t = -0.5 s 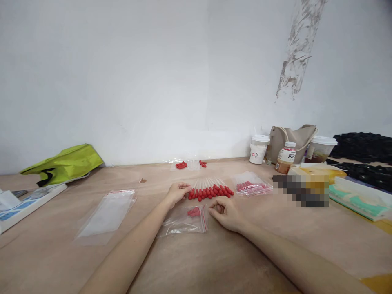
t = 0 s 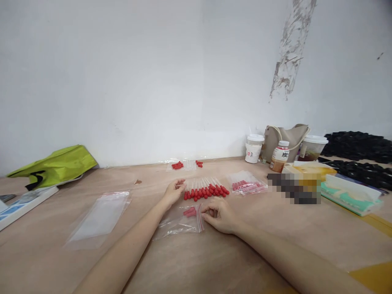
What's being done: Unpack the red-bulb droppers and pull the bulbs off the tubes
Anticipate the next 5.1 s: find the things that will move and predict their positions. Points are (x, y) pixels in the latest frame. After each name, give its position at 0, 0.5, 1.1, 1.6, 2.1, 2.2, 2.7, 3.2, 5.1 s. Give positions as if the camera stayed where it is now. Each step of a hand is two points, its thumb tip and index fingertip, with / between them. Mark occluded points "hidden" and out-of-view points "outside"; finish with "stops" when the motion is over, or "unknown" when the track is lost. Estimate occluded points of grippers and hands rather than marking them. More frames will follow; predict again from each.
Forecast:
clear zip bag: (181, 220) (184, 221) (186, 224) (189, 224) (189, 223) (189, 223) (188, 222) (182, 228) (182, 228)
bunch of red-bulb droppers: (187, 213) (187, 213) (193, 223) (202, 224) (205, 224) (207, 222) (222, 205) (208, 193) hidden
left hand: (189, 183)/(187, 180) (183, 225)/(189, 210) (185, 233)/(193, 213) (186, 233)/(194, 214) (185, 234)/(195, 219) (185, 234)/(195, 218) (183, 235)/(192, 220) (199, 192)/(204, 200) unknown
right hand: (204, 214)/(202, 215) (198, 223)/(197, 218) (198, 229)/(200, 219) (207, 231)/(208, 222) (211, 231)/(210, 223) (214, 229)/(213, 221) (231, 206)/(229, 200) (214, 198)/(210, 195) (215, 216)/(210, 216)

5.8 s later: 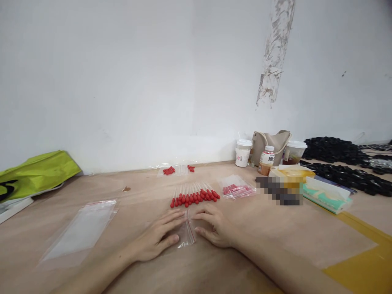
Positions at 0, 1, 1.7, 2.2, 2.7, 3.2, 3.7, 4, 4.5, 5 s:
clear zip bag: (178, 229) (143, 226) (87, 232) (80, 233) (80, 233) (80, 233) hidden hidden hidden hidden
clear zip bag: (236, 187) (232, 188) (236, 185) (175, 240) (193, 255) (185, 245) (185, 243) (185, 236) (187, 232) (193, 240)
bunch of red-bulb droppers: hidden hidden hidden (188, 242) (191, 259) (191, 245) (190, 245) (190, 237) (191, 238) (193, 240)
bunch of red-bulb droppers: hidden hidden hidden (187, 226) (201, 251) (186, 234) (184, 230) (186, 225) (188, 217) (188, 221)
left hand: (178, 237)/(188, 221) (142, 199)/(138, 199) (73, 241)/(93, 234) (171, 222)/(174, 210) (181, 246)/(195, 249) (181, 231)/(176, 235) (184, 237)/(179, 228) (185, 235)/(175, 220) (185, 223)/(184, 219) (188, 232)/(189, 221)
right hand: (198, 232)/(191, 222) (234, 187)/(245, 186) (242, 173)/(243, 178) (190, 209)/(195, 210) (203, 252)/(207, 238) (189, 232)/(192, 226) (188, 239)/(191, 222) (193, 219)/(198, 218) (190, 225)/(189, 223) (185, 225)/(170, 226)

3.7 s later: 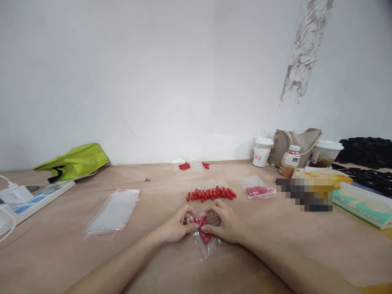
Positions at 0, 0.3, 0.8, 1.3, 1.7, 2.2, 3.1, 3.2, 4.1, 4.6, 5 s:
clear zip bag: (205, 232) (204, 225) (207, 221) (214, 229) (213, 229) (210, 229) (209, 223) (209, 221) (211, 218) (210, 219) (208, 219)
bunch of red-bulb droppers: (206, 236) (205, 229) (207, 230) (209, 232) (210, 231) (204, 232) (204, 227) (205, 225) (197, 220) (192, 217) (185, 215)
bunch of red-bulb droppers: (200, 221) (201, 217) (204, 209) (204, 213) (204, 216) (204, 220) (205, 215) stops
left hand: (201, 227)/(195, 219) (202, 226)/(192, 212) (202, 215)/(200, 211) (205, 223)/(205, 214) (200, 220)/(200, 214) unknown
right hand: (204, 230)/(206, 215) (208, 212)/(213, 212) (207, 217)/(205, 215) (201, 217)/(188, 216) (200, 215)/(197, 218) (201, 214)/(196, 217) (217, 230)/(218, 223) (217, 228)/(218, 222) (218, 223)/(219, 217) stops

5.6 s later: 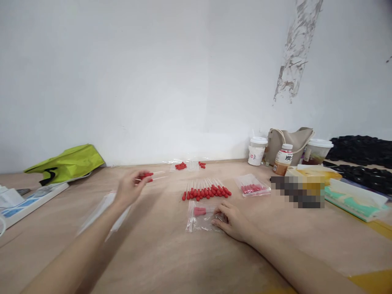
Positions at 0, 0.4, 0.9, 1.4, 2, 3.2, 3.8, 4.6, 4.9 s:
clear zip bag: (204, 217) (204, 217) (203, 217) (203, 218) (200, 221) (201, 222) (200, 222) (201, 225) (205, 224)
bunch of red-bulb droppers: (150, 175) (181, 193) (180, 194) (180, 193) (180, 193) (180, 193) hidden hidden hidden
bunch of red-bulb droppers: (202, 212) (202, 212) (202, 212) (202, 212) (197, 216) (149, 182) (181, 192) stops
left hand: (151, 177)/(152, 175) (182, 194)/(186, 194) (184, 201)/(181, 188) (178, 203)/(176, 202) (196, 223)/(197, 217) (150, 183)/(151, 177) (182, 189)/(188, 188) (192, 237)/(203, 220) (192, 219)/(196, 219)
right hand: (215, 221)/(216, 217) (215, 221)/(216, 217) (215, 221)/(216, 217) (215, 222)/(214, 217) (212, 230)/(210, 223) (212, 229)/(212, 221) (213, 230)/(212, 221) (213, 232)/(211, 222) (216, 215)/(217, 210)

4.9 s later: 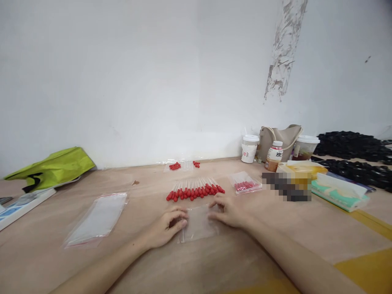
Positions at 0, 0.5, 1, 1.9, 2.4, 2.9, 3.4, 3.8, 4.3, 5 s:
clear zip bag: (198, 224) (189, 237) (109, 212) (103, 215) stops
clear zip bag: (244, 183) (241, 183) (244, 181) (190, 227) (181, 234) (181, 232) (181, 233) (181, 236) (180, 227) (186, 222)
bunch of red-bulb droppers: hidden (241, 187) (244, 185) (193, 222) (188, 224) (188, 223) (187, 223) (189, 230) (185, 220) (191, 217)
left hand: (186, 220)/(190, 219) (184, 220)/(185, 218) (106, 213)/(106, 213) (188, 245)/(193, 215) (188, 214)/(197, 207) (193, 211)/(194, 217) (192, 211)/(194, 215) (197, 218)/(193, 222) (190, 211)/(194, 213) (184, 231)/(190, 211)
right hand: (210, 214)/(210, 209) (244, 184)/(253, 178) (248, 178)/(255, 174) (201, 221)/(203, 206) (194, 223)/(204, 206) (197, 213)/(201, 210) (200, 214)/(197, 218) (200, 215)/(203, 223) (207, 220)/(200, 225) (196, 225)/(194, 216)

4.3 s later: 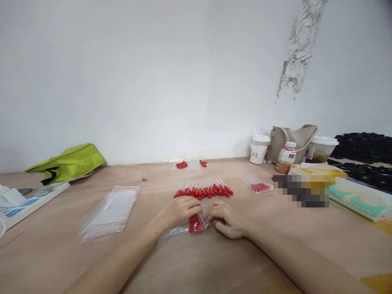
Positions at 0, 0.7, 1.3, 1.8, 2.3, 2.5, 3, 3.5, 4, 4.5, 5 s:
clear zip bag: (188, 226) (194, 221) (196, 220) (197, 220) (197, 219) (196, 219) (196, 220) (195, 218) (191, 221) stops
bunch of red-bulb droppers: (194, 220) (200, 217) (202, 215) (204, 214) (205, 212) (207, 210) (209, 212) (216, 203) (223, 174) (197, 184) (201, 187)
left hand: (199, 210)/(202, 212) (192, 230)/(198, 211) (194, 229)/(198, 211) (194, 229)/(197, 210) (194, 228)/(198, 211) (194, 227)/(198, 211) (194, 227)/(198, 211) (191, 229)/(197, 216) (181, 203)/(183, 196) (187, 198)/(184, 183) (189, 201)/(187, 185)
right hand: (216, 221)/(208, 225) (204, 225)/(202, 216) (203, 222)/(201, 216) (207, 219)/(204, 215) (209, 219)/(204, 214) (208, 214)/(205, 213) (211, 220)/(207, 212) (221, 201)/(218, 198) (225, 178)/(223, 172) (198, 187)/(189, 182) (203, 185)/(199, 184)

